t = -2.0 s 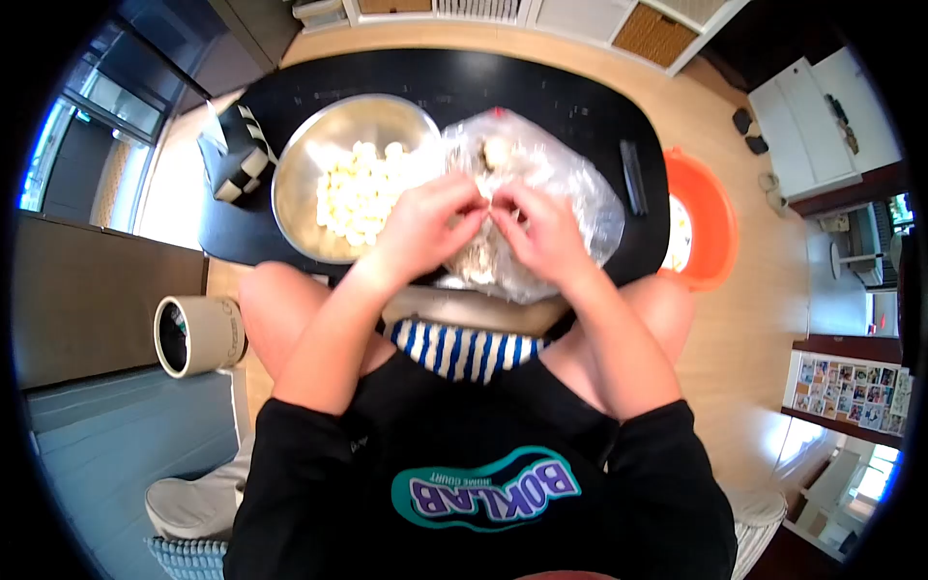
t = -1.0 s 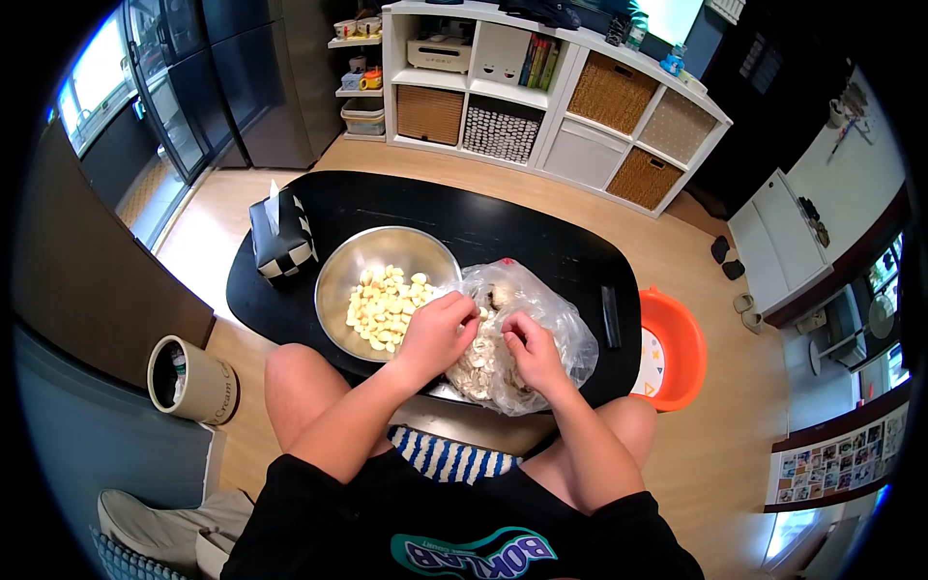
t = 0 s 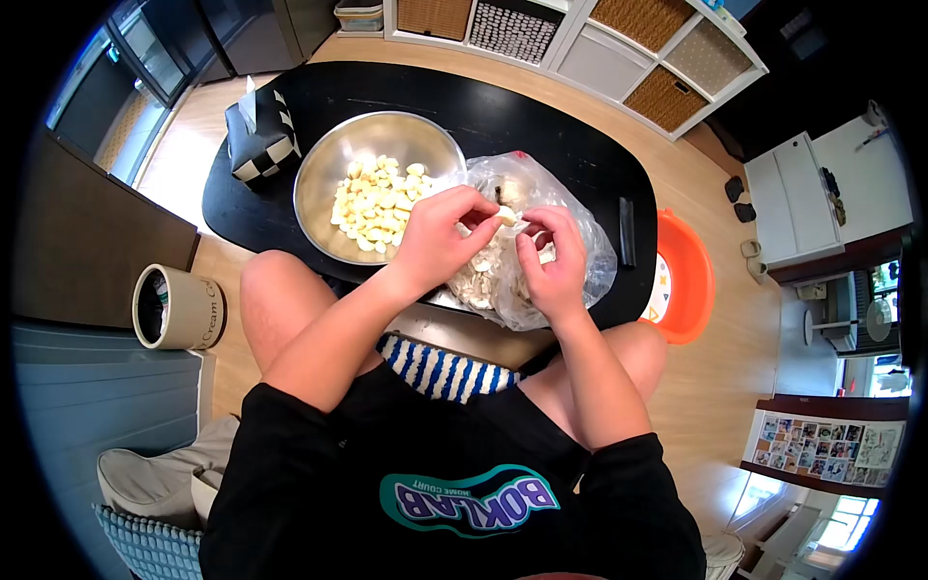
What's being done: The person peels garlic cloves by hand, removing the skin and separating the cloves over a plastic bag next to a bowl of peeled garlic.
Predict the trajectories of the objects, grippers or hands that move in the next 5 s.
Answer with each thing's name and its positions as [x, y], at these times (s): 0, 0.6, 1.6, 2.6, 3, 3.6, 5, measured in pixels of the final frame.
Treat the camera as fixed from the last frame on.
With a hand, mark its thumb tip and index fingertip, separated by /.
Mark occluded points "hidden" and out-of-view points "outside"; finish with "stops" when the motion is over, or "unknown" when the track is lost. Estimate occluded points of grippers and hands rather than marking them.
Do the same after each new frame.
garlic clove: [508, 216] [514, 234] [512, 235] [514, 228] stops
right hand: [518, 237]/[526, 215] [513, 239]/[516, 224] [520, 242]/[515, 228] [527, 227]/[526, 229] [529, 222]/[525, 227] [531, 221]/[524, 225] [521, 231]/[521, 231]

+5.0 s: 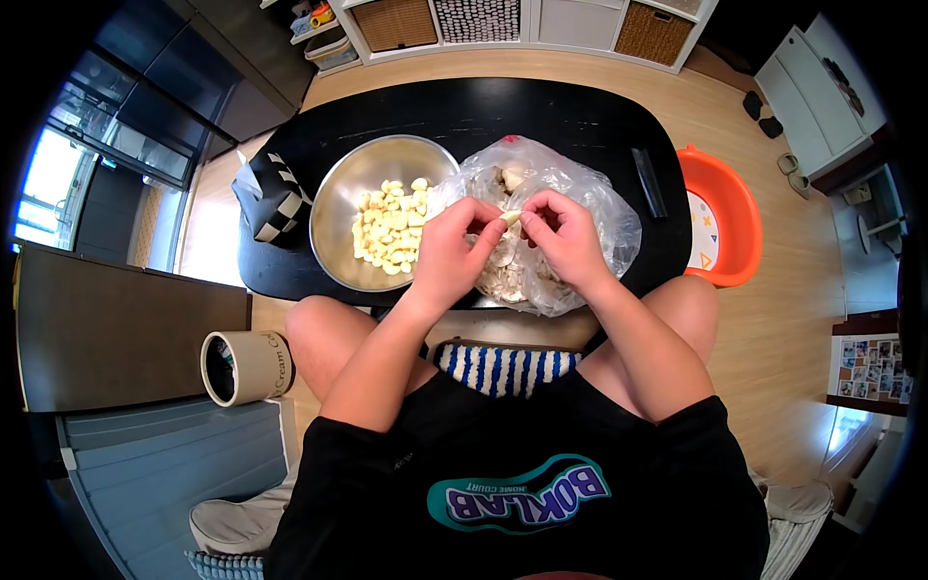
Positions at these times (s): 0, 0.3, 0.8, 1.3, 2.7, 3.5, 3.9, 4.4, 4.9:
garlic clove: [510, 216] [512, 220] [517, 219] [515, 224] [471, 204] [505, 229] [501, 232] [515, 242] [504, 232]
left hand: [502, 226]/[494, 223] [502, 228]/[497, 224] [507, 227]/[499, 227] [500, 219]/[501, 222] [460, 208]/[453, 202] [502, 242]/[503, 238] [494, 232]/[492, 231] [500, 239]/[496, 240] [496, 233]/[488, 231]
right hand: [521, 218]/[522, 218] [523, 221]/[522, 220] [524, 220]/[527, 218] [527, 214]/[526, 214] [522, 228]/[521, 232] [510, 230]/[505, 225] [510, 239]/[513, 235] [521, 230]/[529, 230] [508, 235]/[521, 236]

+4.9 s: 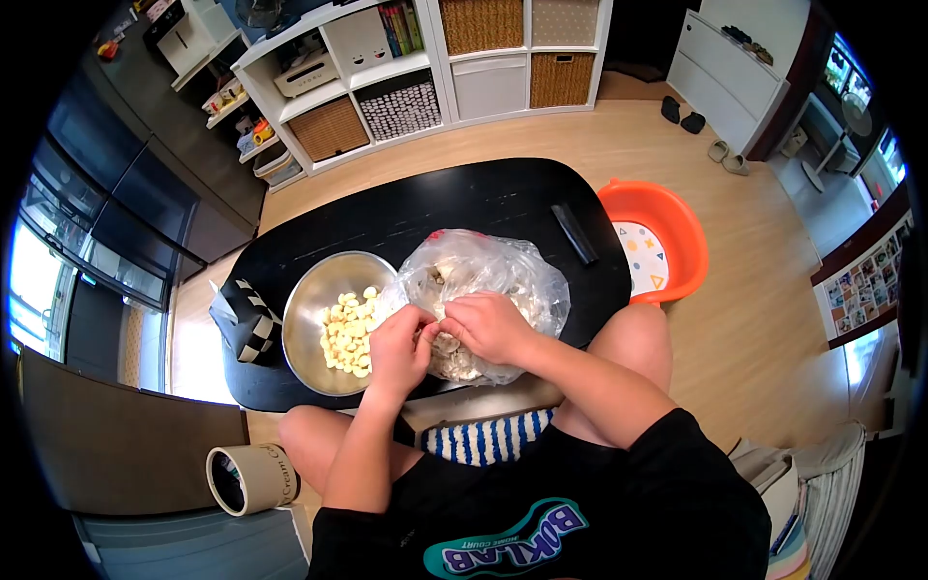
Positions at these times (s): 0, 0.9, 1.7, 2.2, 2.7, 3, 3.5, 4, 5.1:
left hand: [433, 325]/[426, 325] [445, 325]/[440, 332] [445, 322]/[449, 336] [450, 323]/[458, 332] [451, 323]/[457, 336] [451, 323]/[454, 335] [446, 322]/[451, 337] [448, 323]/[454, 333] [443, 326]/[444, 338]
right hand: [441, 325]/[455, 323] [445, 317]/[452, 331] [441, 317]/[448, 333] [445, 311]/[453, 327] [449, 303]/[457, 321] [444, 311]/[451, 326] [439, 318]/[453, 330] stops

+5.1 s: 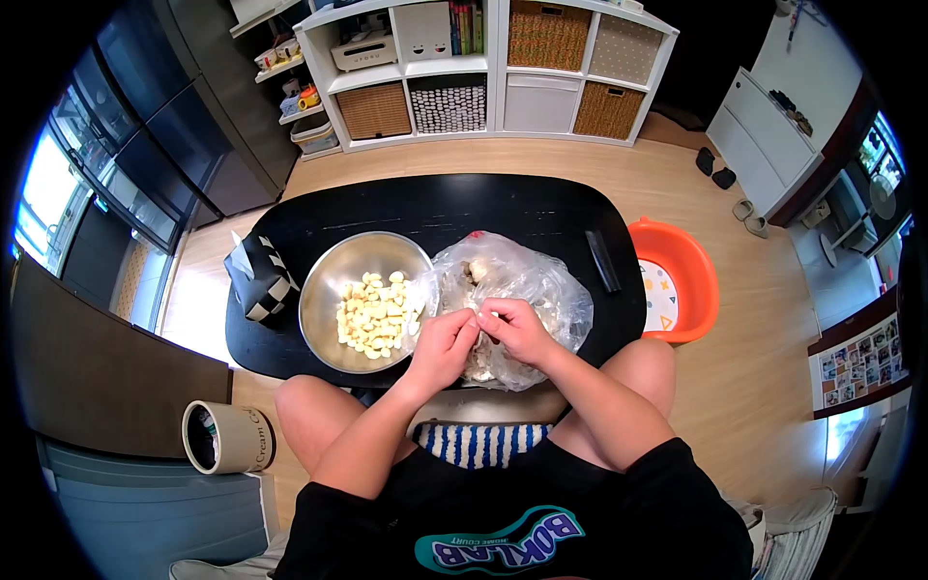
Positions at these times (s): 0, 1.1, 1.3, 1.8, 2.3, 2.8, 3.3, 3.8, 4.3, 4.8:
left hand: [475, 322]/[473, 335] [478, 320]/[473, 337] [475, 318]/[478, 333] [475, 317]/[477, 334] [476, 317]/[479, 332] [480, 320]/[476, 330] [481, 322]/[480, 326] [481, 321]/[479, 328] [480, 321]/[476, 328] [450, 305]/[446, 313]
right hand: [477, 318]/[479, 330] [478, 317]/[484, 329] [477, 314]/[478, 331] [478, 310]/[478, 326] [475, 311]/[478, 328] [478, 307]/[475, 330] [479, 307]/[478, 328] [479, 305]/[479, 327] [475, 311]/[482, 322] [493, 297]/[492, 312]

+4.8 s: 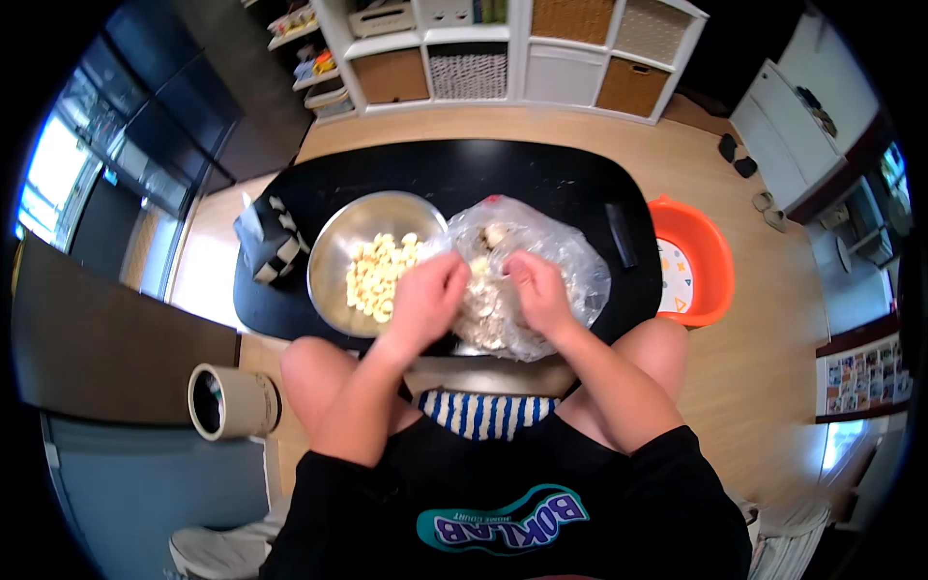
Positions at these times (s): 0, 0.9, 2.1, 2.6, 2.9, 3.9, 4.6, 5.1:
left hand: [463, 269]/[458, 276] [350, 232]/[349, 236] [473, 287]/[481, 276] [476, 290]/[486, 280] [495, 304]/[504, 297] [520, 320]/[529, 305] [518, 320]/[526, 306] [538, 316]/[535, 284]
right hand: [508, 262]/[507, 278] [526, 259]/[515, 260] [546, 296]/[544, 286] [547, 300]/[540, 292] [549, 299]/[540, 292] [546, 298]/[533, 297] [539, 294]/[532, 292] [538, 292]/[536, 288]

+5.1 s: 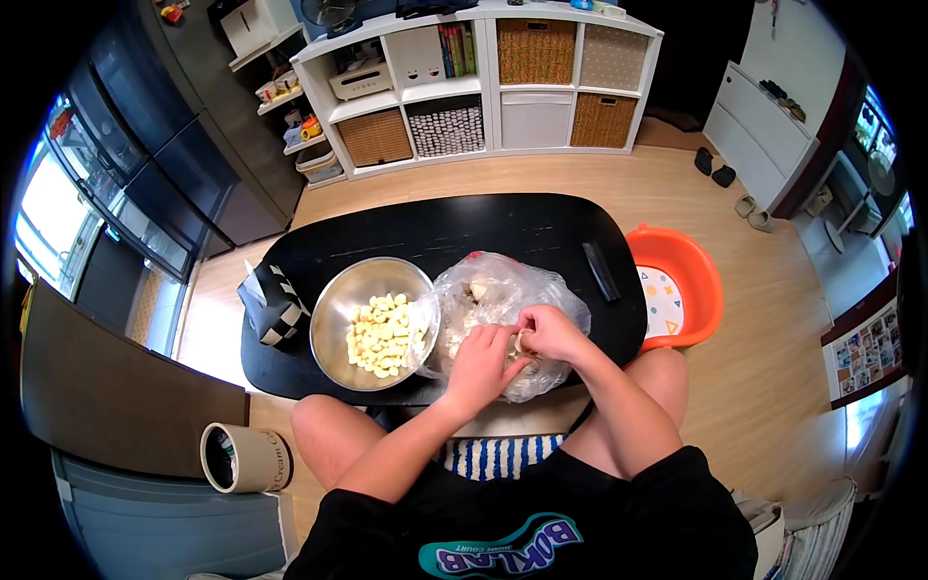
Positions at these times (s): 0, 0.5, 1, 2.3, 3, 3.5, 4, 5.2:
left hand: [522, 359]/[517, 330] [513, 353]/[513, 333] [523, 353]/[516, 324] [519, 342]/[510, 316] [516, 348]/[508, 322] [515, 345]/[511, 323] [512, 342]/[507, 324] [520, 354]/[526, 343]
right hand: [522, 337]/[521, 333] [511, 336]/[518, 336] [520, 328]/[519, 325] [518, 325]/[520, 325] [516, 329]/[522, 332] [517, 327]/[516, 331] [508, 321]/[514, 326] [537, 322]/[530, 321]

